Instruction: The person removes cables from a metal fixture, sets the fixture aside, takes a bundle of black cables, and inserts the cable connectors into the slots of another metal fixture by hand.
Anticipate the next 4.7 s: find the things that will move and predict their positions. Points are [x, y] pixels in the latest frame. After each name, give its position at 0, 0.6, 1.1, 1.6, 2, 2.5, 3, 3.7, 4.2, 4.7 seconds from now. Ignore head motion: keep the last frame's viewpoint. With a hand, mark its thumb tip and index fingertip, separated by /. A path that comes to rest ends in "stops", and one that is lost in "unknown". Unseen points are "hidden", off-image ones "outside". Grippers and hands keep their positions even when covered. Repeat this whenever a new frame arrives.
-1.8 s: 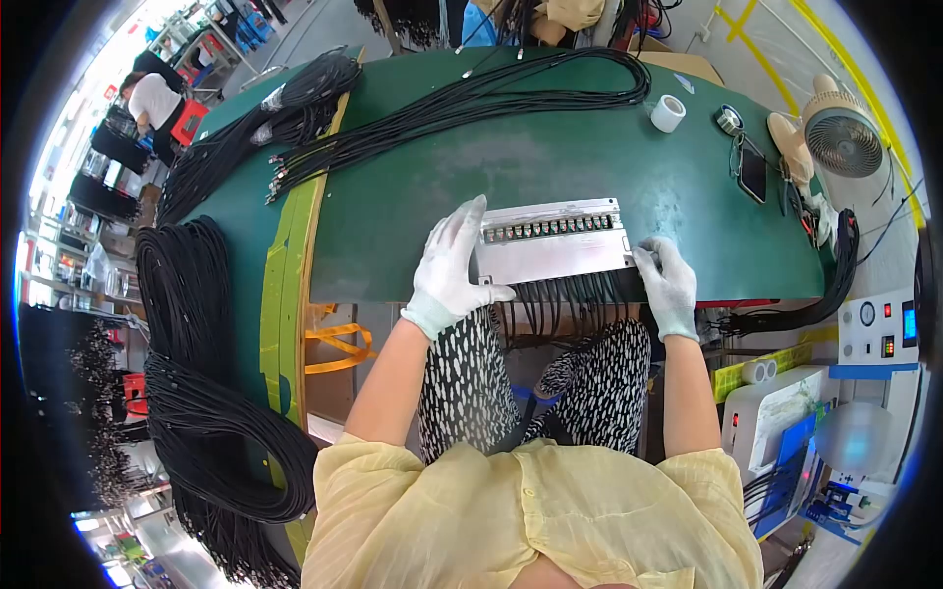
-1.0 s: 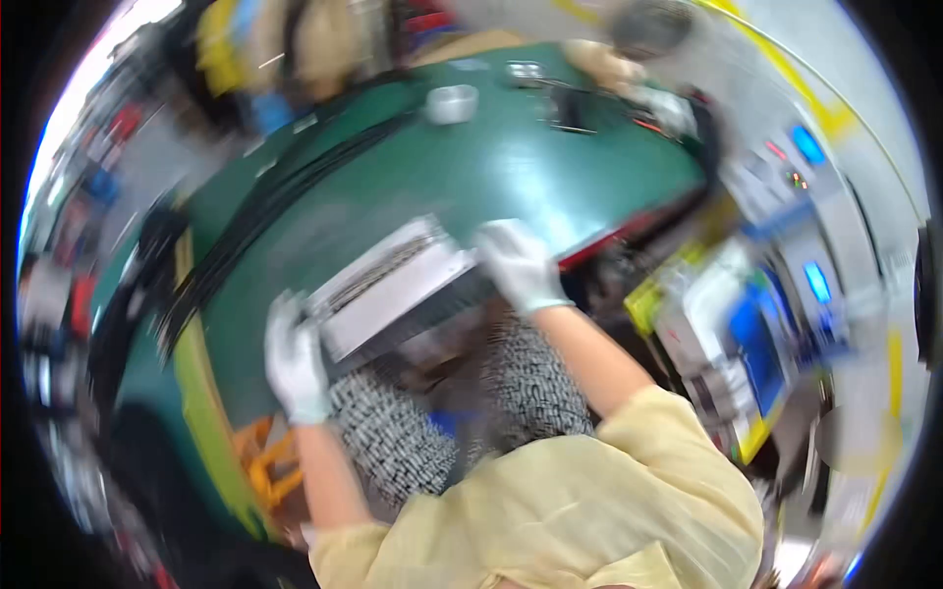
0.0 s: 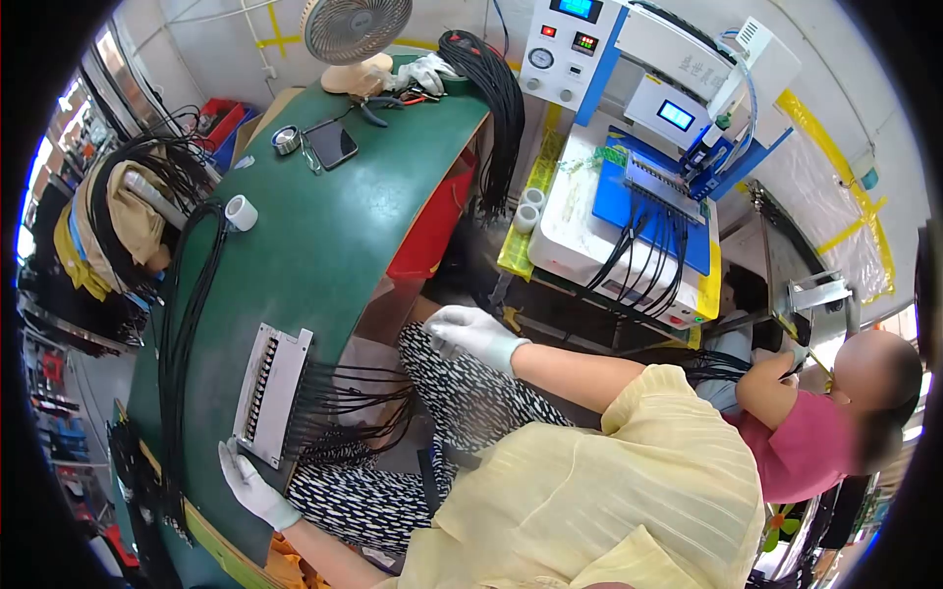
clear glass water bottle: hidden hidden hidden hidden hidden hidden hidden hidden [147, 186] [246, 160]
right hand: [433, 327]/[426, 330] [406, 347]/[400, 352] [317, 278]/[308, 271] [312, 265]/[299, 260] [302, 267]/[297, 265] [305, 266]/[302, 264] [292, 278]/[298, 264] [294, 286]/[293, 282] [307, 266]/[304, 265] [302, 163]/[300, 147]

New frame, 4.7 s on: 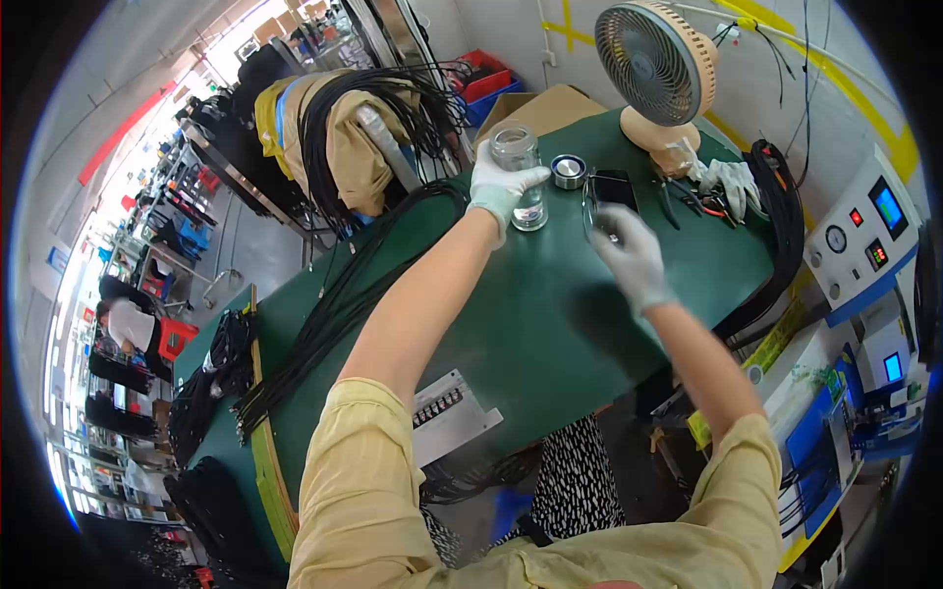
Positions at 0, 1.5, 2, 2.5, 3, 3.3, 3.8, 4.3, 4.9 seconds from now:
silver bottle lid: [567, 171] [517, 120] stops
left hand: [551, 171]/[508, 139] [551, 166]/[509, 139] [513, 198]/[449, 153] [372, 518]/[357, 490] [418, 569]/[412, 550] [432, 561]/[428, 538] [446, 552]/[443, 530] [366, 470]/[351, 449] [367, 446]/[350, 426]
right hand: [590, 239]/[595, 217] [546, 246]/[575, 189] [580, 329]/[600, 288] [578, 325]/[591, 293] [584, 312]/[590, 287] [584, 325]/[588, 302] [579, 333]/[583, 313] [576, 338]/[578, 329] [572, 341]/[578, 327]

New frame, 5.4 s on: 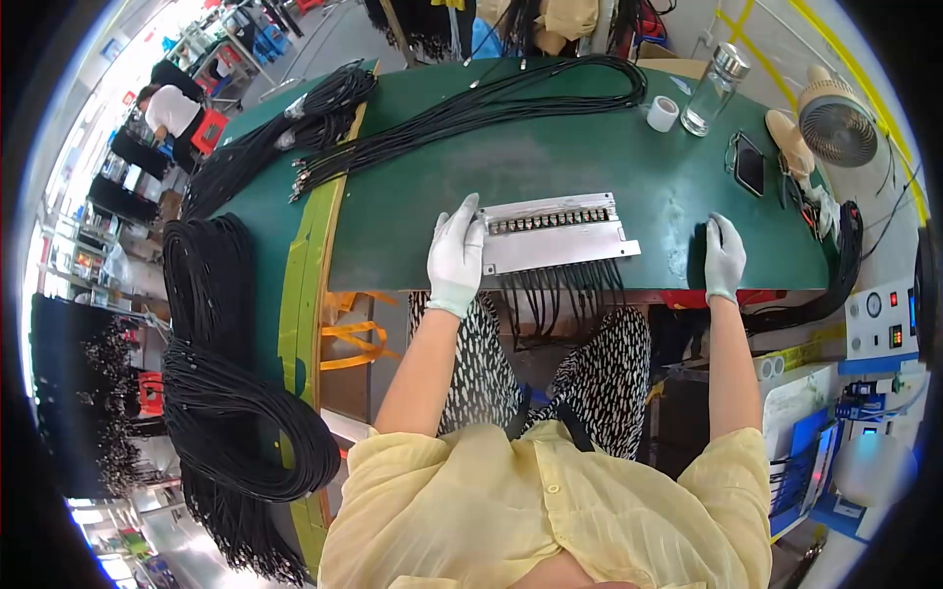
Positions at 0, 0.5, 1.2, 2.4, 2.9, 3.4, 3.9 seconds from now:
right hand: [712, 223]/[714, 215] [716, 225]/[716, 232] [718, 229]/[716, 219] [714, 225]/[715, 222] [712, 226]/[715, 221] [708, 303]/[705, 289] [757, 359]/[758, 343]

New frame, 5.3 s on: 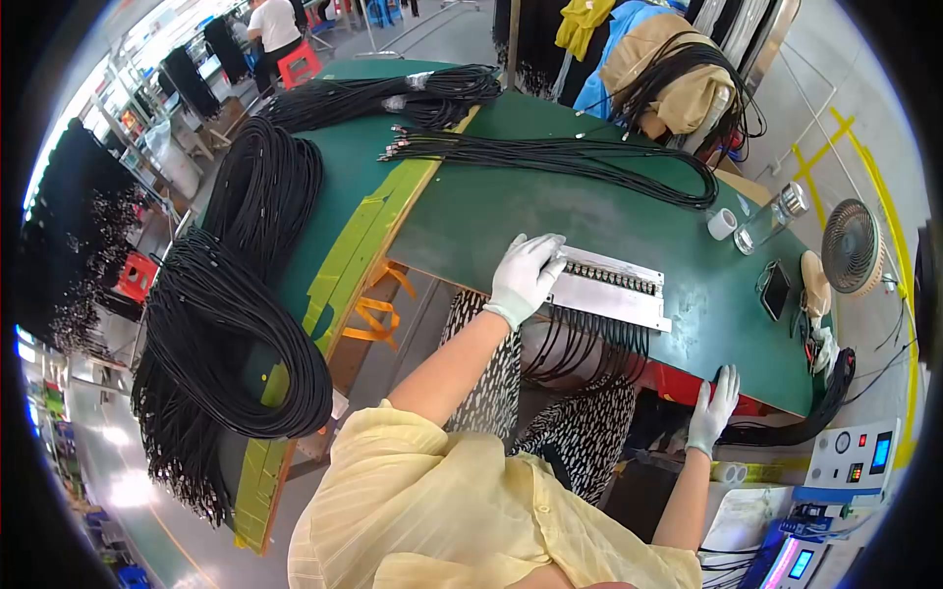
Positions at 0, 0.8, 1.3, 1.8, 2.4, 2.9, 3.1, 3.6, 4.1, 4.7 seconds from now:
hinged metal cable fixture: hidden hidden [752, 574] [718, 579] [668, 440] [577, 327] [576, 334] [577, 339] stops
bundle of black cables: [589, 349] [589, 349] [589, 349] [589, 349] [589, 349] [589, 349] [574, 408] stops
bundle of black cables: [728, 567] [728, 567] [699, 576] [664, 583] [633, 500] [587, 423] [585, 418] [587, 415] [590, 418] [595, 421]
left hand: [562, 260]/[560, 240] [556, 263]/[558, 240] [555, 257]/[553, 238] [545, 250]/[544, 231] [632, 446]/[644, 420] [541, 342]/[547, 312] [543, 350]/[548, 310] [546, 354]/[547, 308] [546, 354]/[552, 312] [547, 356]/[551, 315]
right hand: [707, 383]/[728, 367] [703, 386]/[723, 369] [758, 554]/[757, 555] outside [735, 443]/[728, 434] [670, 290]/[666, 301] stops

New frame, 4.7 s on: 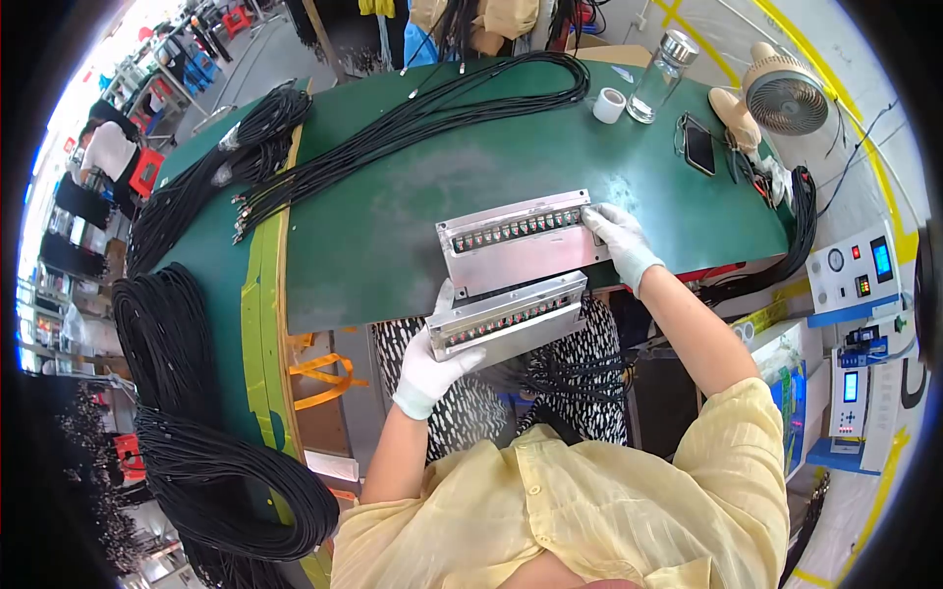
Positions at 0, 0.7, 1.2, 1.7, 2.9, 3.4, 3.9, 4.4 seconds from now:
hinged metal cable fixture: [508, 320] [506, 320] [590, 312] [687, 220] [694, 224] stops
bundle of black cables: [548, 371] [541, 371] [535, 338] [530, 306] [530, 306] [535, 314] [553, 364] [438, 309]
bundle of black cables: [570, 383] [566, 381] [599, 393] [681, 281] [692, 280] stops
left hand: [483, 355]/[467, 305] [483, 355]/[451, 295] [568, 339]/[554, 291] [589, 251]/[585, 216] [284, 282]/[266, 260] [454, 302]/[429, 232] [452, 306]/[426, 234] [202, 310]/[261, 252]
right hand: [583, 211]/[576, 218] [577, 215]/[588, 222] [667, 297]/[652, 281] [730, 218]/[728, 229] [603, 328]/[601, 312] [521, 323]/[500, 321] [539, 393]/[524, 403] [498, 458]/[495, 428]

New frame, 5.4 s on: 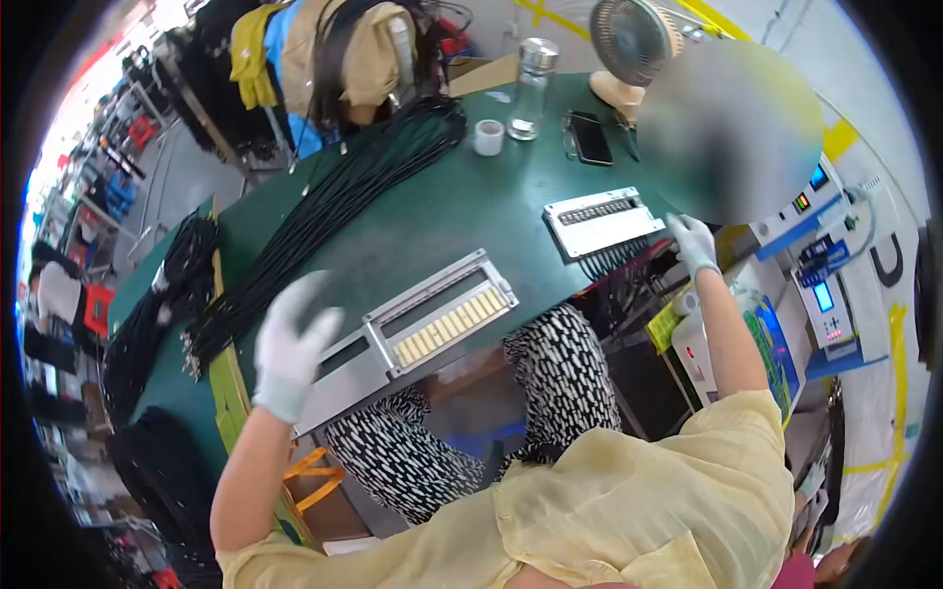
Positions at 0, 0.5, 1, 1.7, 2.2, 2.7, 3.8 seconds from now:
bundle of black cables: [619, 272] [626, 275] [626, 281] [673, 255] [697, 321] [678, 269] [347, 407]
left hand: [331, 317]/[315, 279] [562, 260]/[557, 233] [440, 205]/[436, 204] [551, 272]/[549, 217] [558, 287]/[554, 223] outside unknown
right hand: [662, 210]/[663, 216] [657, 210]/[658, 222] [665, 276]/[661, 270] [671, 254]/[652, 268] [692, 340]/[672, 354] [649, 363]/[638, 338] [613, 446]/[572, 462]

